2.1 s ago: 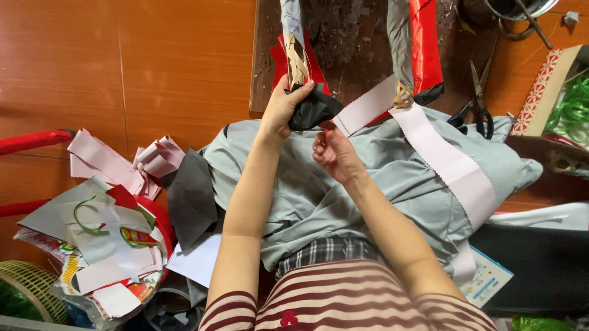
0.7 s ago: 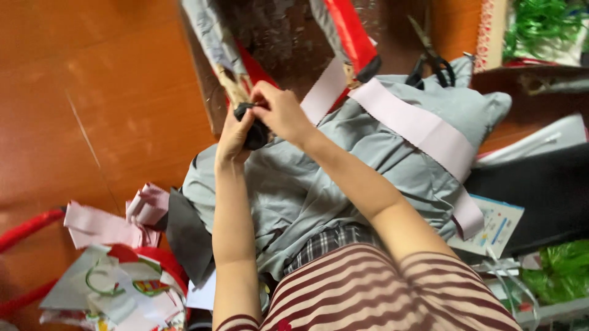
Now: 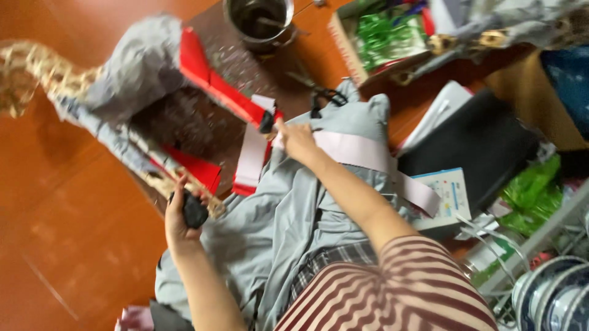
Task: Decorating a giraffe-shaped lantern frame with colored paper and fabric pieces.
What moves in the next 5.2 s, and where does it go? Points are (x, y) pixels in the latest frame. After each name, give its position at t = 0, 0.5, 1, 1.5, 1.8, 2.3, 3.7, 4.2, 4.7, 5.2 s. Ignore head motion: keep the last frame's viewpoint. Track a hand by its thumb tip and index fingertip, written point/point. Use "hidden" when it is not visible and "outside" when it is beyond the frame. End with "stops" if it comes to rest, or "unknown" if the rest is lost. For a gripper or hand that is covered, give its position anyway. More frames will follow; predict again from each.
giraffe-shaped bamboo lantern frame: (129, 78) (140, 72) (130, 87) (120, 74) (110, 64) (114, 99) (142, 186) stops
crumpled black paper piece: (193, 210) (195, 211) (198, 215) (195, 225) (196, 223) (201, 223) (195, 223) (190, 229) (194, 226) (198, 223)
long red paper strip with pale backing: (350, 150) (350, 148) (358, 151) (277, 62) (352, 76) (256, 77) (198, 190) (193, 191) (201, 182) (230, 157)
left hand: (176, 187)/(185, 179) (176, 188)/(187, 177) (179, 192)/(188, 183) (176, 201)/(183, 188) (172, 200)/(182, 186) (174, 209)/(186, 201) (164, 228)/(171, 225) (172, 227)/(164, 223) (181, 209)/(165, 211) (177, 214)/(165, 209)
right hand: (279, 139)/(278, 124) (285, 137)/(289, 130) (286, 132)/(289, 129) (241, 26)/(245, 23) (228, 7)/(230, 9) (227, 57)/(210, 44) (195, 199)/(195, 198) (182, 203)/(181, 201) (193, 201)/(198, 206) (160, 213)/(169, 218)

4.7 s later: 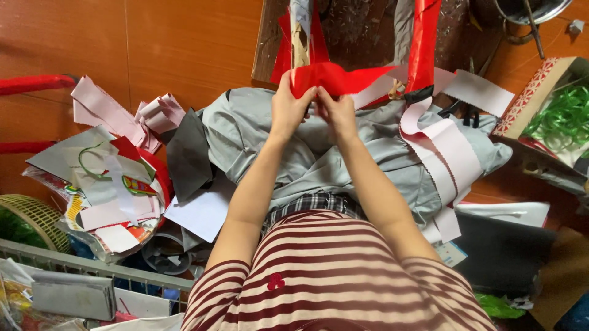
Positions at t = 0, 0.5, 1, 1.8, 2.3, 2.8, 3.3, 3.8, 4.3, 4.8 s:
giraffe-shaped bamboo lantern frame: (300, 32) (304, 27) (308, 30) (295, 12) (294, 4) outside outside outside outside outside
crumpled black paper piece: (304, 109) (308, 110) (303, 114) hidden hidden (300, 126) (291, 138) (291, 132) (294, 135) (298, 132)
long red paper strip with pale backing: (341, 79) (390, 91) (361, 91) (336, 60) (341, 54) (345, 52) outside (342, 50) (354, 49) (305, 75)
left hand: (316, 87)/(297, 70) (306, 85)/(297, 67) (285, 77)/(243, 51) (305, 70)/(280, 53) (302, 76)/(283, 59) (309, 92)/(277, 56) (315, 17)/outside (310, 74)/(293, 56) (308, 78)/(295, 57) (314, 76)/(267, 33)
right hand: (322, 89)/(319, 96) (295, 68)/(292, 78) (296, 71)/(295, 68) (315, 69)/(309, 74) (316, 70)/(309, 77) (293, 56)/(286, 60) (281, 93)/(299, 64) (320, 65)/(317, 75) (301, 50)/(302, 47) (305, 32)/(294, 38)

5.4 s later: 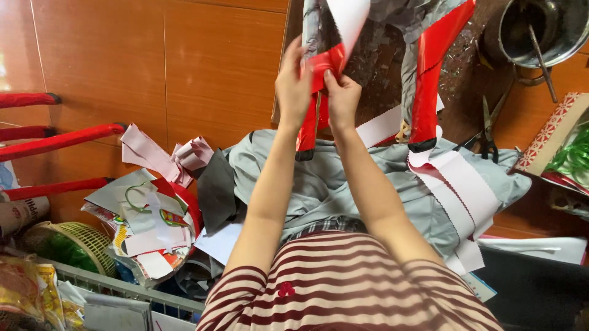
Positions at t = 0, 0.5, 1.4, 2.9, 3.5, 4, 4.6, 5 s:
giraffe-shaped bamboo lantern frame: (396, 14) (379, 8) (390, 7) outside (393, 19) (385, 18) (366, 20) (374, 25)
crumpled black paper piece: (304, 155) (304, 158) (305, 164) (306, 171) (299, 175) (298, 173) (303, 173) (306, 173)
long red paper strip with pale backing: (327, 63) (336, 64) (307, 114) (307, 108) (306, 125) (303, 128) (295, 119) (299, 120)
thin glue applicator stick: (542, 63) (542, 63) (542, 63) (542, 63) (540, 65) (489, 67) (390, 57) (336, 51)
left hand: (310, 63)/(297, 37) (319, 84)/(306, 75) (305, 24)/outside (295, 42)/(257, 14) (307, 40)/(309, 25) (300, 38)/(303, 24) (289, 50)/(284, 25) (297, 61)/(291, 27)
right hand: (326, 72)/(321, 75) (332, 75)/(325, 86) (295, 73)/(317, 42) (306, 35)/(316, 16) (533, 92)/(535, 72) (474, 101)/(474, 91) (352, 100)/(349, 82) (344, 90)/(340, 78)

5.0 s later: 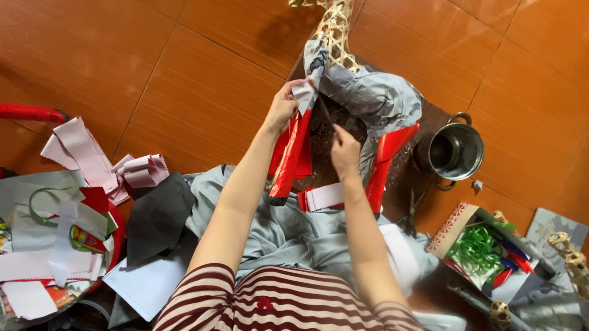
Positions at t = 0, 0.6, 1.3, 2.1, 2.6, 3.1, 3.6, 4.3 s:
giraffe-shaped bamboo lantern frame: (368, 95) (362, 88) (358, 70) (362, 72) (368, 93) (366, 113) (333, 99) (304, 149)
crumpled black paper piece: (277, 200) (270, 194) (266, 187) (268, 191) (276, 204) (309, 164) (331, 183) (273, 186)
long red paper strip with pale backing: (292, 147) (286, 135) (291, 107) (285, 129) (294, 144) (330, 119) (346, 140) (294, 146)
thin glue applicator stick: (325, 110) (434, 157) (443, 172) stops
left hand: (300, 104)/(303, 79) (304, 79)/(304, 66) (291, 74)/(288, 68) (299, 103)/(281, 73) (251, 154)/(243, 144) (279, 159)/(289, 162) (325, 164)/(321, 142) (248, 159)/(246, 151)
right hand: (335, 133)/(334, 124) (439, 158)/(445, 154) (311, 88)/(309, 86) (299, 73)/(292, 77) (314, 130)/(297, 124) (323, 147)/(324, 124) (353, 184)/(340, 175) (280, 283)/(277, 298)

